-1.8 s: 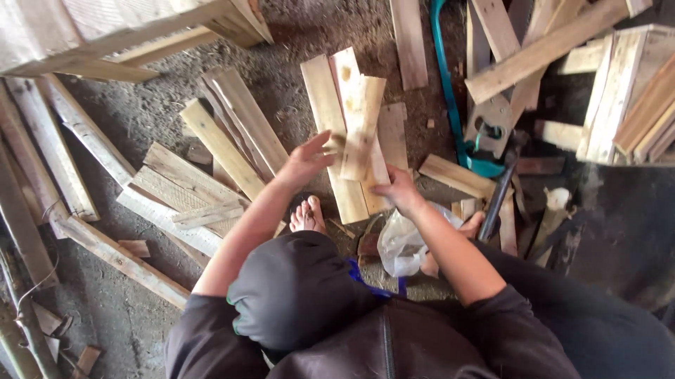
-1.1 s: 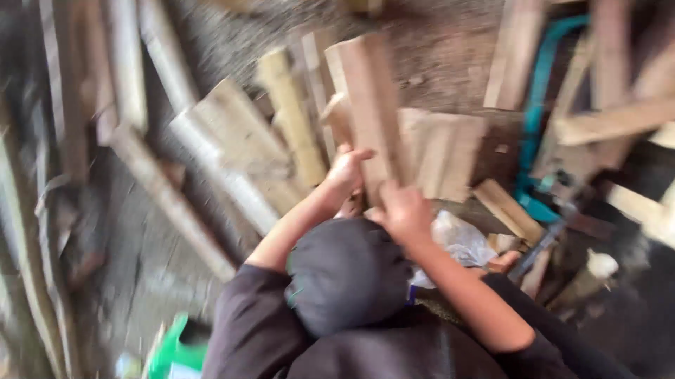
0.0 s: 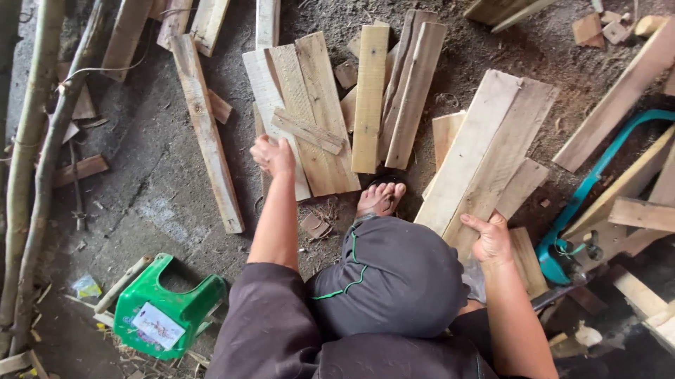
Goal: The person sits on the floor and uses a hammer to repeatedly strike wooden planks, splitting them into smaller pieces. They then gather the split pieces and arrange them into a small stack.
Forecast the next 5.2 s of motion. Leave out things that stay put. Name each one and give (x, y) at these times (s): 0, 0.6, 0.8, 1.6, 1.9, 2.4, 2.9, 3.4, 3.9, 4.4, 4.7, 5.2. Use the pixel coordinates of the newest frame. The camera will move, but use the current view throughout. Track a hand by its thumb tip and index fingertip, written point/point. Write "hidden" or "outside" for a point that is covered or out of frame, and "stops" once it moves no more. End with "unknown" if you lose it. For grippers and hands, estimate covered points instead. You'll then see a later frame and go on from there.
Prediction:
two-plank wooden panel with diagonal slat: (487, 160) (487, 164) (488, 164) (621, 216) (663, 291) (610, 235) (552, 207) (535, 189) (527, 188) (530, 185) (523, 185) (523, 184)
three-plank wooden panel with diagonal slat: (302, 118) (303, 127) (298, 125) (316, 52) (411, 87) (463, 173) (471, 149) (464, 141) (467, 137) (459, 144) (455, 150) (456, 150)
left hand: (281, 140)/(266, 138) (281, 123)/(281, 121) (280, 127)/(281, 122) (218, 37)/outside (362, 21)/(358, 2) (440, 152)/(443, 144) (445, 134)/(450, 129) (440, 128)/(442, 121) (447, 121)/(444, 115) (441, 125)/(439, 121) (439, 130)/(436, 128) (440, 126)/(437, 128)
right hand: (464, 218)/(471, 197) (465, 220)/(471, 199) (467, 222)/(472, 201) (559, 268)/(575, 243) (616, 317)/(639, 294) (567, 273)/(576, 254) (538, 239)/(543, 224) (522, 226)/(525, 213) (518, 223)/(521, 212) (525, 214)/(528, 202) (519, 212)/(519, 205) (518, 212)/(521, 209)

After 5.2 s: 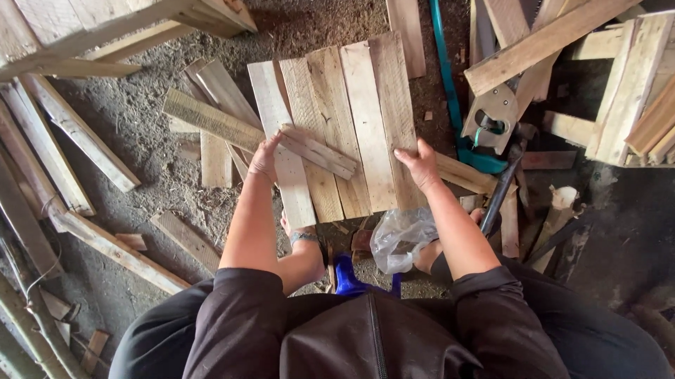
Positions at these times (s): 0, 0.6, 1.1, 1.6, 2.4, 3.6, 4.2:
two-plank wooden panel with diagonal slat: (383, 124) (385, 121) (433, 109) (446, 112) (400, 241) (434, 148) (446, 149)
three-plank wooden panel with diagonal slat: (310, 140) (310, 138) (304, 138) (322, 142) (324, 175) stops
left hand: (279, 134)/(286, 132) (285, 140)/(284, 134) (279, 141)/(279, 138) (289, 137)/(293, 132) (347, 215)/(380, 167) (303, 164)/(303, 151) (380, 194)/(383, 183)
right hand: (395, 151)/(401, 144) (395, 152)/(402, 141) (434, 156)/(442, 140) (445, 176)/(453, 152) (447, 220)/(451, 219) (446, 185)/(447, 182) (454, 198)/(459, 191)

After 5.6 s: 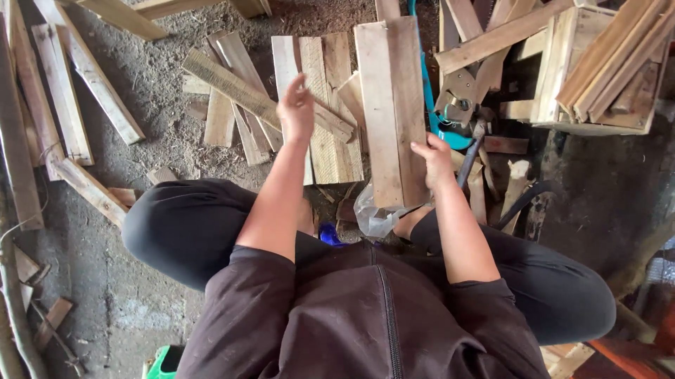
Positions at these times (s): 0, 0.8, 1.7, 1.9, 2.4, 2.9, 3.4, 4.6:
two-plank wooden panel with diagonal slat: (393, 113) (401, 116) (385, 118) (380, 111) (379, 108) (376, 106) (372, 102) (371, 92)
left hand: (308, 102)/(303, 81) (306, 132)/(307, 128) (298, 126)/(300, 121) (298, 125)/(301, 119) (302, 124)/(302, 118) (302, 126)/(302, 121) (299, 121)/(299, 115) (299, 117)/(297, 112)
right hand: (415, 147)/(412, 135) (418, 143)/(418, 139) (403, 142)/(403, 139) (398, 134)/(399, 132) (397, 131)/(398, 130) (396, 129)/(397, 127) (393, 124)/(396, 124) (392, 114)/(397, 116)

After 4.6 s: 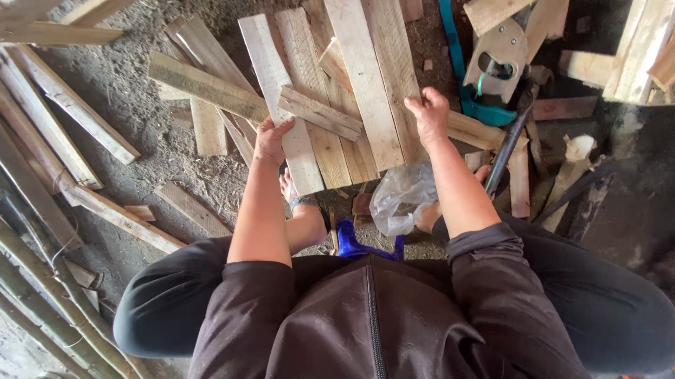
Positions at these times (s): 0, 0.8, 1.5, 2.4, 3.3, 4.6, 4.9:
two-plank wooden panel with diagonal slat: (378, 74) (407, 58) (412, 64) (375, 115) (419, 151) (352, 44) (329, 49)
left hand: (292, 119)/(290, 111) (292, 119)/(291, 109) (291, 118)/(290, 109) (251, 80)/(239, 57) (409, 271)/(429, 263) (380, 115)/(371, 88) (373, 113)/(366, 81)
right hand: (406, 99)/(413, 102) (428, 95)/(436, 101) (433, 99)/(437, 100) (432, 132)/(433, 127) (433, 161)/(435, 127) (383, 127)/(383, 108) (363, 127)/(358, 111)

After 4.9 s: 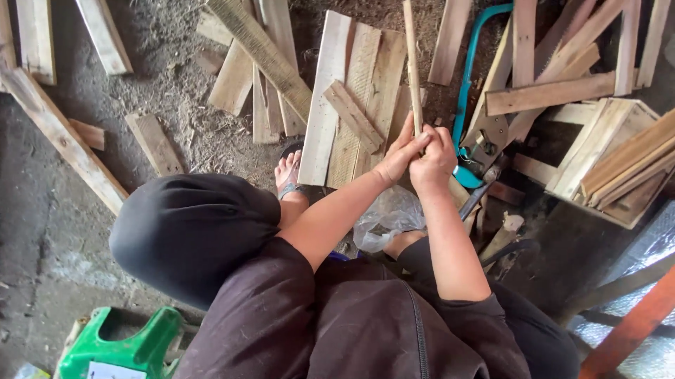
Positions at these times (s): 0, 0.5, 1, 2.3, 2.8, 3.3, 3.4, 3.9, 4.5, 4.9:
two-plank wooden panel with diagonal slat: (413, 72) (396, 102) (420, 91) (425, 85) (407, 103) (404, 97) (409, 95) (412, 100) (386, 117) (386, 124)
left hand: (424, 134)/(415, 111) (403, 127)/(408, 121) (431, 161)/(409, 122) (415, 193)/(409, 146) (382, 165)/(384, 128) (373, 162)/(379, 125) (373, 164)/(380, 126) (379, 151)/(385, 127) (365, 142)/(369, 134) (363, 140)/(364, 133)
right hand: (415, 141)/(421, 127) (426, 140)/(438, 124) (436, 152)/(429, 142) (432, 136)/(417, 137) (444, 146)/(438, 133) (436, 146)/(438, 133) (433, 147)/(435, 135) (440, 158)/(450, 140) (430, 172)/(441, 153) (431, 176)/(440, 157)

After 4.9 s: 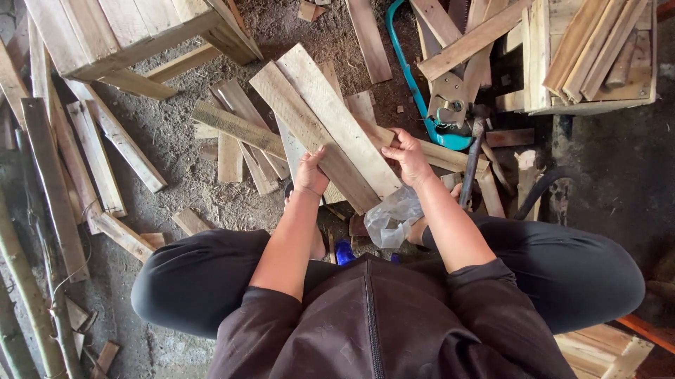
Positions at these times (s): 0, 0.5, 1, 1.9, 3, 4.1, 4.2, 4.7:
two-plank wooden panel with diagonal slat: (327, 128) (316, 118) (363, 104) (388, 114) (392, 111) (365, 121) (366, 129) (304, 103)
three-plank wooden panel with diagonal slat: (314, 158) (314, 158) (314, 158) (320, 137) (324, 145) stops
left hand: (321, 150)/(319, 145) (310, 135)/(306, 124) (371, 140)/(372, 128) (292, 133)/(291, 145) (291, 125)/(291, 122) (300, 126)/(305, 89) (313, 135)/(317, 102) (298, 152)/(302, 146)
right hand: (382, 149)/(382, 131) (402, 146)/(402, 133) (383, 114)/(367, 110) (403, 116)/(401, 107) (407, 114)/(406, 104) (383, 111)/(381, 92) (381, 108)/(381, 93) (386, 104)/(369, 103)

